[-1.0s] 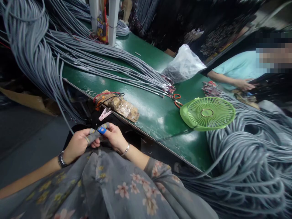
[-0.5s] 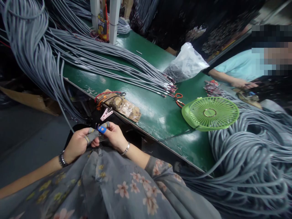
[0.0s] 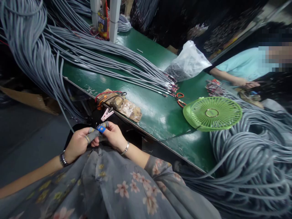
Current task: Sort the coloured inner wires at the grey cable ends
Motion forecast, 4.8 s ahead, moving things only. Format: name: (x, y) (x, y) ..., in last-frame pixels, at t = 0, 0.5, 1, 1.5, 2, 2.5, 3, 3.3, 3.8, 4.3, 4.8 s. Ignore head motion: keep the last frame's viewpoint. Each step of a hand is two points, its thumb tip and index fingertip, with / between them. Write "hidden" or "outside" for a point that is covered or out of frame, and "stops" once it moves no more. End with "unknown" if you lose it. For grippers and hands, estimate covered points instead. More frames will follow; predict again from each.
grey cable with coloured inner wires: (93, 133) (93, 130) (93, 130) (93, 132) (92, 131) (95, 129) (97, 127) (97, 128) (96, 127) (96, 126) (96, 128)
left hand: (102, 133)/(97, 140) (100, 132)/(95, 138) (99, 133)/(94, 137) (100, 134)/(95, 140) (99, 133)/(94, 137) (102, 131)/(96, 135) (105, 128)/(99, 132) (104, 130)/(99, 133) (102, 128)/(97, 132) (103, 128)/(99, 131) (103, 130)/(97, 134)
right hand: (94, 128)/(100, 130) (102, 128)/(103, 129) (94, 129)/(101, 131) (94, 130)/(102, 130) (96, 129)/(101, 130) (109, 105)/(103, 116) (108, 104)/(103, 114) (111, 104)/(103, 114) (106, 109)/(104, 116) (107, 107)/(105, 115) (107, 107)/(104, 115)

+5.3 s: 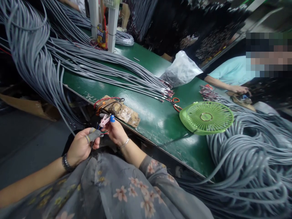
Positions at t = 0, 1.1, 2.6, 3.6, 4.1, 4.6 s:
grey cable with coloured inner wires: (96, 132) (94, 131) (94, 131) (94, 132) (97, 143) (95, 137)
left hand: (103, 134)/(97, 138) (99, 132)/(96, 133) (99, 134)/(95, 135) (100, 134)/(95, 136) (105, 149)/(103, 148) (106, 141)/(98, 143)
right hand: (107, 112)/(103, 121) (105, 116)/(103, 119) (108, 115)/(103, 122) (108, 112)/(101, 123) (93, 144)/(102, 142) (101, 136)/(105, 136)

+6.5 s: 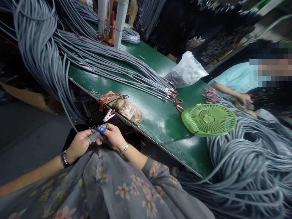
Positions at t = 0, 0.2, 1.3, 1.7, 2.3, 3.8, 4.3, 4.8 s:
grey cable with coloured inner wires: (94, 133) (94, 132) (91, 130) (96, 126) (97, 126) (97, 128) stops
left hand: (102, 135)/(99, 143) (102, 134)/(98, 142) (99, 133)/(93, 138) (103, 130)/(97, 133) (105, 129)/(99, 133) (104, 131)/(98, 136) (105, 129)/(100, 133) (103, 131)/(98, 135)
right hand: (96, 128)/(100, 131) (98, 127)/(103, 130) (109, 119)/(105, 127) (111, 108)/(105, 118) (111, 106)/(104, 114) (112, 107)/(105, 116) (111, 109)/(105, 116) (111, 108)/(107, 116)

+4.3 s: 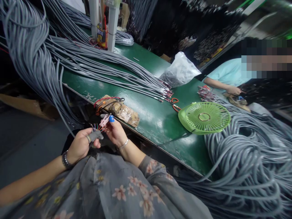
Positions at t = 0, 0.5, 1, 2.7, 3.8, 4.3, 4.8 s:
grey cable with coloured inner wires: (94, 132) (93, 134) (94, 131) (91, 130) (91, 130) (90, 128) (92, 129)
left hand: (102, 134)/(98, 138) (100, 136)/(95, 141) (101, 133)/(97, 136) (97, 134)/(94, 139) (95, 132)/(93, 140) (93, 132)/(92, 135) (96, 133)/(96, 134)

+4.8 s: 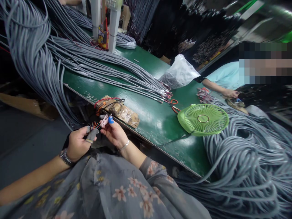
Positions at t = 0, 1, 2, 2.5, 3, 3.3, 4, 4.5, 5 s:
grey cable with coloured inner wires: (93, 129) (92, 129) (88, 137) hidden hidden hidden hidden hidden hidden
left hand: (97, 133)/(96, 134) (97, 130)/(94, 133) (94, 129)/(90, 128) outside/(68, 200) (52, 118)/(72, 150) (90, 93)/(90, 91) (90, 86)/(86, 80) (91, 95)/(98, 92) (101, 89)/(108, 83)
right hand: (106, 114)/(103, 120) (108, 111)/(103, 118) (112, 119)/(109, 125) (112, 127)/(111, 129) (113, 132)/(110, 133) (130, 104)/(128, 107) (131, 105)/(131, 109) (130, 105)/(129, 108) (128, 105)/(126, 106)

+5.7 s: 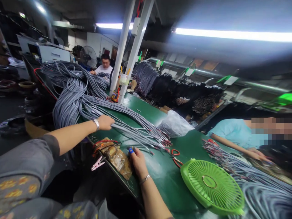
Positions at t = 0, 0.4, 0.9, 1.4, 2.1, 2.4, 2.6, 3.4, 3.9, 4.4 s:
bunch of grey cables with white sleeves: (116, 125) (127, 106) (131, 178) (41, 199) (49, 188) (57, 188) (62, 188) (65, 187) (52, 185) (38, 184)
grey cable with coloured inner wires: hidden hidden hidden hidden hidden hidden hidden (76, 200) (82, 196) (70, 202)
left hand: (109, 126)/(110, 126) (122, 111)/(123, 110) (139, 188)/(141, 186) (53, 202)/outside (65, 190)/(66, 195) (76, 185)/(62, 199) (78, 191)/(72, 190) (75, 192)/(78, 189) unknown

